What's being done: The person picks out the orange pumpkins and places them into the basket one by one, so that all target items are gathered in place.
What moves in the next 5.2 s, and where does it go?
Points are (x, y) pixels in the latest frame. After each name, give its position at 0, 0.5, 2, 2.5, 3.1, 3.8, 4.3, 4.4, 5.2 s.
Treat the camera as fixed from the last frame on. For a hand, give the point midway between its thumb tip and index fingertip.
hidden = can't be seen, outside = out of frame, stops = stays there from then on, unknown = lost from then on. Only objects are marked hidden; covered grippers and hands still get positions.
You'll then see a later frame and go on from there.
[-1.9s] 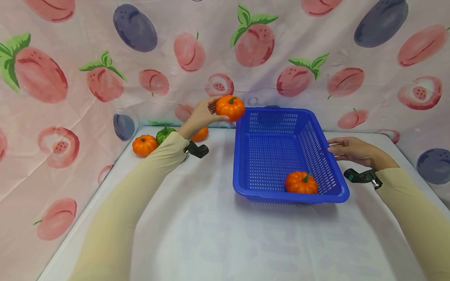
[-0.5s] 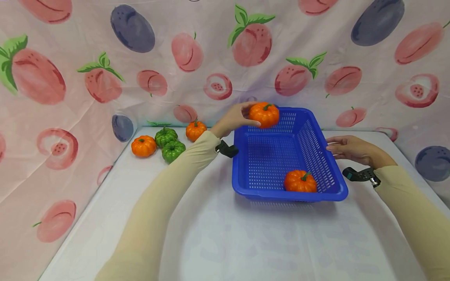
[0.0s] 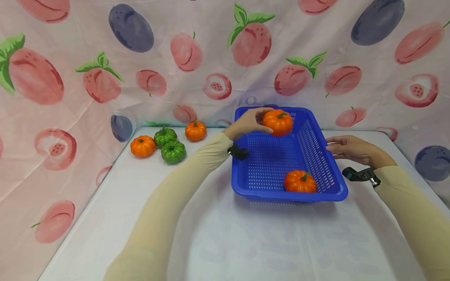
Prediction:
orange pumpkin: (278, 123) (284, 129) (296, 150) (295, 154) (292, 157) (290, 156) (292, 156) (292, 156) (293, 159)
left hand: (275, 120) (282, 126) (295, 146) (295, 151) (292, 154) (289, 153) (291, 151) (291, 152) (289, 155)

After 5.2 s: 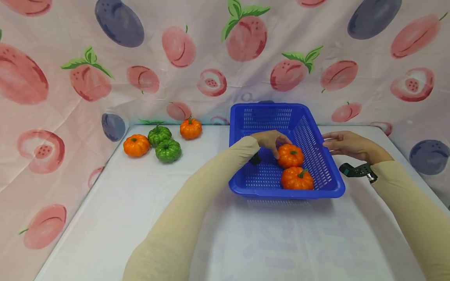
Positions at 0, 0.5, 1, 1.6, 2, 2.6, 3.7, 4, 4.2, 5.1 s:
left hand: (286, 152) (284, 152) (281, 147) (278, 137) (275, 126) (272, 118) (231, 119) (219, 121) (213, 121) (172, 115)

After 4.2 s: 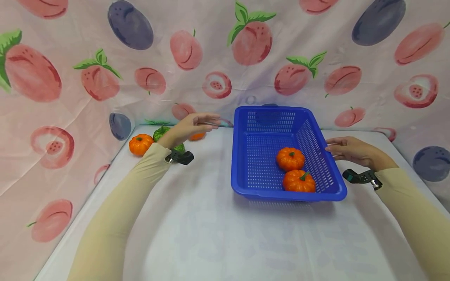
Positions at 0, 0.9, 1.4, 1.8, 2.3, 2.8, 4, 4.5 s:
left hand: (217, 122) (178, 115) (161, 117) (151, 121) (142, 125) (138, 131) (138, 141) (140, 143)

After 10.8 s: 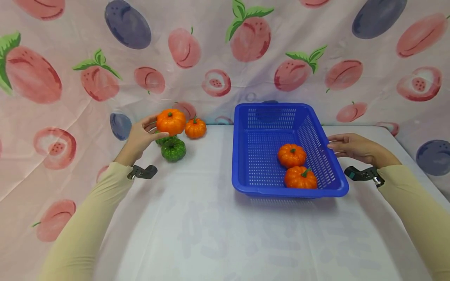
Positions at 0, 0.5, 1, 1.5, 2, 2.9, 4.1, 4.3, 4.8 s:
orange pumpkin: (171, 123) (194, 120) (219, 111) (241, 101) (256, 99) (279, 110) (290, 121) (291, 123) (290, 126)
left hand: (166, 124) (188, 121) (213, 111) (235, 101) (251, 100) (276, 109) (287, 119) (288, 121) (286, 124)

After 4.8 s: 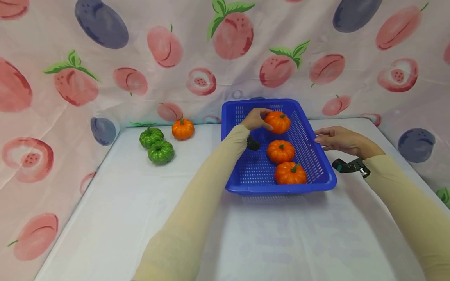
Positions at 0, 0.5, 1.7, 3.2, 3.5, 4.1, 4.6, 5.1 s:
orange pumpkin: (277, 123) (276, 126) (275, 132) stops
left hand: (273, 120) (273, 124) (271, 129) (269, 124) (271, 119) (276, 109) (278, 100) (256, 97)

